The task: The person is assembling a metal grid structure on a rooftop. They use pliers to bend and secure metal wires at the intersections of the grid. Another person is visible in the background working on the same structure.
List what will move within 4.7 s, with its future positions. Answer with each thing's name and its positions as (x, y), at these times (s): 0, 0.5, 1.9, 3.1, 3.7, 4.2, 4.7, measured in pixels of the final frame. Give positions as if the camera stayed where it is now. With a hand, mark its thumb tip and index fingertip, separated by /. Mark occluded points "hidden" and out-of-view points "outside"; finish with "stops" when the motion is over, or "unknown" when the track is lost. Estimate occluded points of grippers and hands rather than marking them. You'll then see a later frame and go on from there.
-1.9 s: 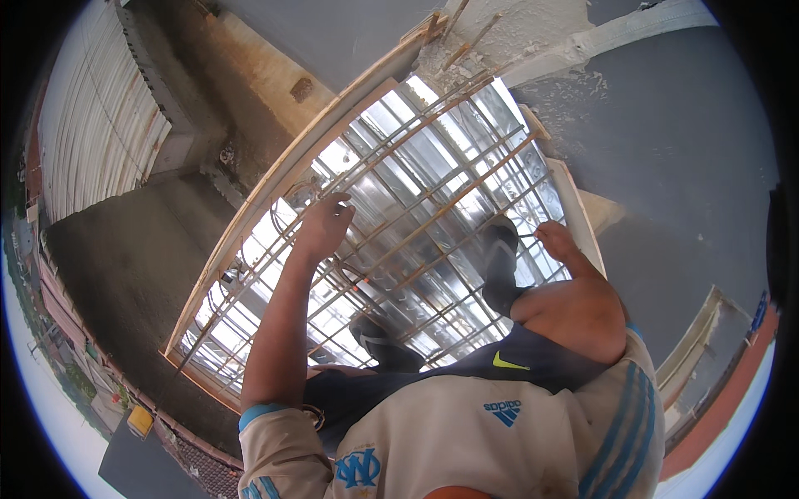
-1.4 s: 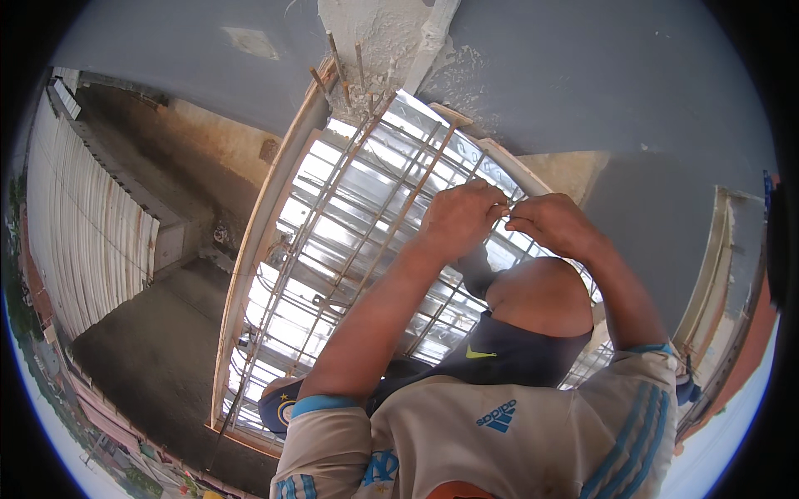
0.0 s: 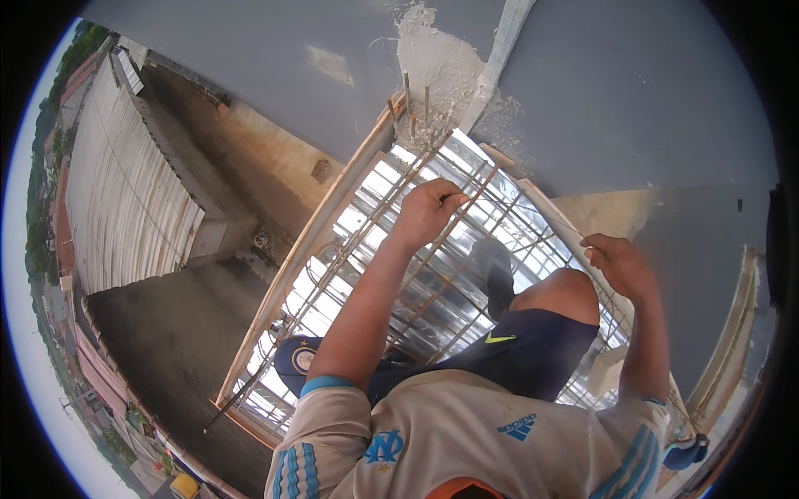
pliers with black and orange handles: (359, 291) (359, 291) (359, 291) (360, 305) (345, 264) (385, 192) (468, 166)
thin metal tie wire: (524, 218) (546, 194) (461, 171) (444, 181) (458, 166) (455, 169) (453, 172)
left hand: (461, 197)/(453, 194) (516, 216)/(512, 215) (461, 189)/(464, 178) (378, 303)/(372, 312) (373, 256)/(372, 261) (409, 173)/(421, 171) (444, 174)/(448, 177)
right hand: (588, 255)/(589, 242) (587, 170)/(577, 135) (458, 164)/(456, 161) (448, 176)/(457, 180) (466, 163)/(476, 157) (449, 199)/(452, 189) (503, 181)/(501, 178)

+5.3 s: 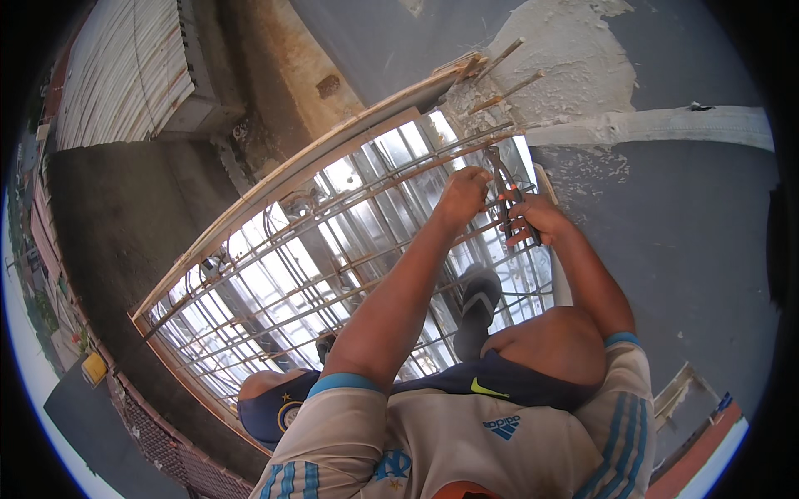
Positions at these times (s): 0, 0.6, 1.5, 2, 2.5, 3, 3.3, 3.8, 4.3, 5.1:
pliers with black and orange handles: (511, 191) (508, 190) (520, 187) (520, 192) (518, 187) (523, 188) (528, 186) (528, 175) (525, 187) (526, 189)
left hand: (486, 175)/(492, 181) (488, 189)/(483, 194) (508, 186)/(515, 167) (513, 181)/(517, 176) (511, 180)/(518, 174) (510, 184)/(519, 164) (515, 182)/(521, 173) (523, 182)/(528, 168) (518, 188)/(522, 165) (522, 186)/(528, 157)
right hand: (509, 213)/(503, 204) (504, 203)/(500, 201) (517, 199)/(511, 197) (515, 216)/(538, 187) (521, 207)/(534, 196) (533, 181)/(520, 198) (541, 175)/(526, 194) (535, 197)/(549, 171) (529, 199)/(526, 208) (531, 209)/(538, 209)

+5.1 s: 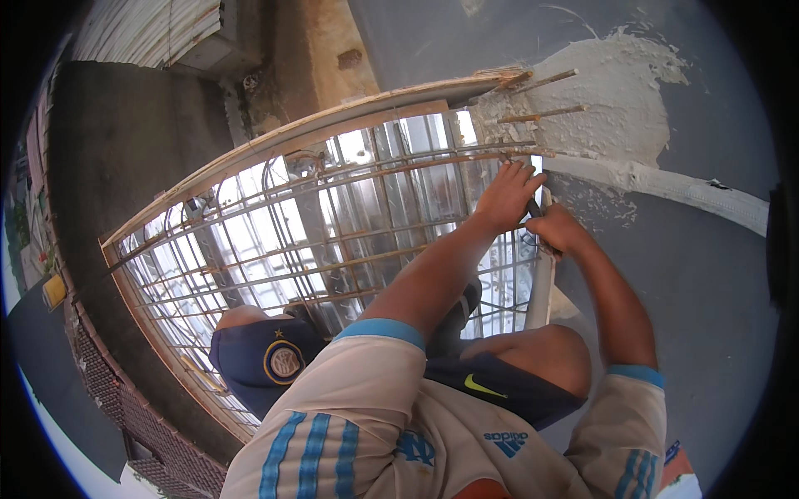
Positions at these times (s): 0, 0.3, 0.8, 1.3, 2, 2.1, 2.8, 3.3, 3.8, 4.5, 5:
pliers with black and orange handles: (533, 207) (530, 211) (535, 207) (531, 203) (536, 208) (531, 205) (528, 206) (503, 205) (479, 182) (474, 205) (358, 138)
thin metal tie wire: hidden hidden hidden hidden hidden hidden hidden hidden hidden (492, 216) (403, 122)
left hand: (527, 203)/(541, 178) (524, 208)/(536, 194) (529, 197)/(538, 192) (520, 210)/(536, 186) (528, 200)/(538, 192) (526, 197)/(538, 183) (516, 196)/(521, 176) (510, 198)/(495, 194) (490, 196)/(471, 185) (485, 209)/(478, 200) (355, 142)/(368, 114)
right hand: (532, 227)/(538, 229) (537, 216)/(524, 230) (547, 219)/(563, 191) (537, 228)/(538, 230) (538, 232)/(553, 221) (535, 235)/(543, 232) (535, 218)/(519, 225) (512, 224)/(500, 244) (505, 285)/(506, 290) (495, 213)/(495, 218) (430, 136)/(428, 141)

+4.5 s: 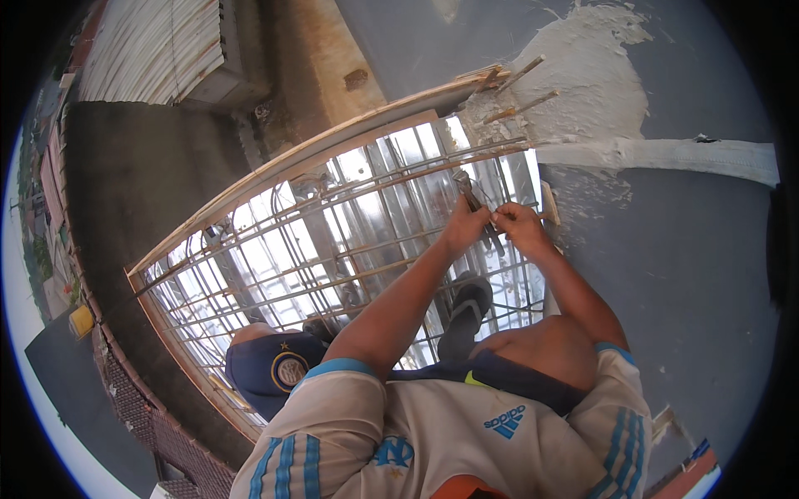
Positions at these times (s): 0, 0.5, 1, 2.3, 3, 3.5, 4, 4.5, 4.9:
pliers with black and orange handles: (476, 208) (348, 157) (292, 270) (281, 278) (285, 257) (278, 292) (261, 302) (272, 291) (282, 289)
thin metal tie wire: (493, 217) (388, 136) (355, 220) (322, 262) (302, 239) (297, 246) (293, 234) (291, 234) (343, 223)
left hand: (486, 211)/(479, 202) (347, 159)/(358, 133) (297, 266)/(285, 265) (308, 267)/(310, 271) (294, 247)/(296, 243) (281, 241)/(287, 252) (271, 237)/(281, 246) (269, 224)/(277, 232) (294, 233)/(301, 223)
right hand: (495, 213)/(497, 219) (413, 146)/(414, 151) (365, 216)/(375, 212) (335, 262)/(342, 257) (313, 250)/(319, 252) (318, 255)/(320, 255) (315, 236)/(316, 239) (312, 246)/(317, 250) (396, 217)/(397, 223)

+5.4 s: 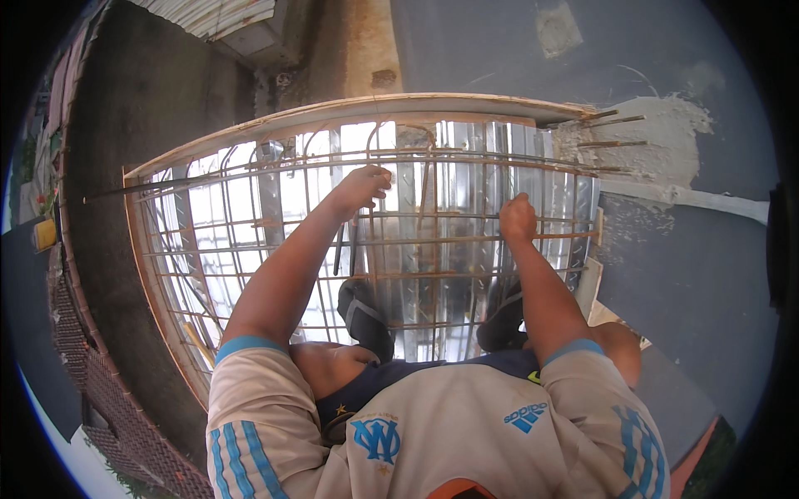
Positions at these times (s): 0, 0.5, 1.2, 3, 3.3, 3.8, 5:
pliers with black and orange handles: (346, 233) (347, 233) (353, 221) (352, 209) stops
thin metal tie wire: (449, 191) (450, 196) (451, 195) (479, 170) (481, 168) (481, 165) (491, 165)
left hand: (389, 180)/(389, 175) (393, 184)/(391, 179) (412, 187)/(408, 185) (464, 157)/(457, 156) (471, 161)/(461, 164) (482, 165)/(472, 163) (487, 169)/(488, 163)
right hand: (512, 201)/(517, 205) (509, 202)/(513, 205) (489, 192)/(486, 196) (489, 183)/(485, 186) (489, 177)/(485, 183) (488, 173)/(488, 182) (498, 170)/(501, 172)

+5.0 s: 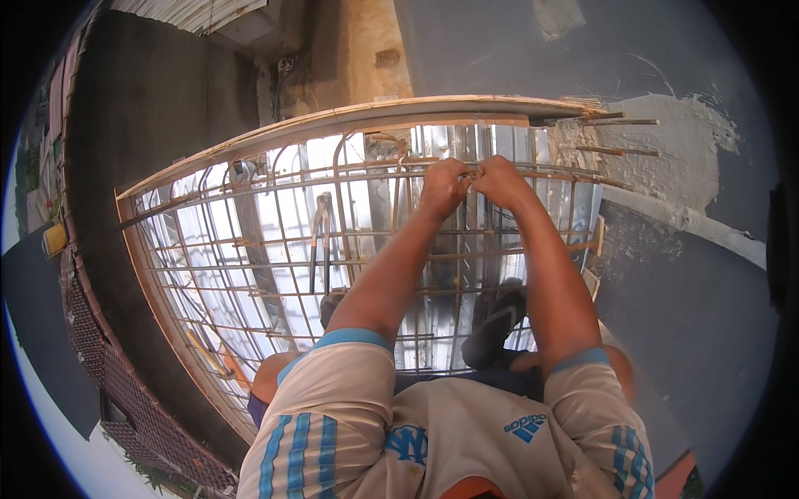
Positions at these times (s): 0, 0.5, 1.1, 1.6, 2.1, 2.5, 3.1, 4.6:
pliers with black and orange handles: (321, 235) (321, 235) (321, 235) (324, 224) (313, 163) (439, 136) (523, 175) (509, 188)
thin metal tie wire: (472, 173) (482, 171) (448, 166) hidden hidden hidden (499, 184) (475, 189)
left hand: (469, 178)/(470, 171) (473, 175)/(471, 172) (426, 164)/(426, 159) (344, 233)/(327, 234) (338, 152)/(346, 154) (413, 146)/(407, 138) (489, 179)/(494, 187) (469, 195)/(477, 194)
right hand: (479, 180)/(483, 182) (494, 172)/(494, 173) (484, 153)/(489, 176) (373, 152)/(389, 146) (340, 188)/(355, 173) (471, 162)/(478, 159) (562, 187)/(553, 181) (533, 207)/(546, 204)

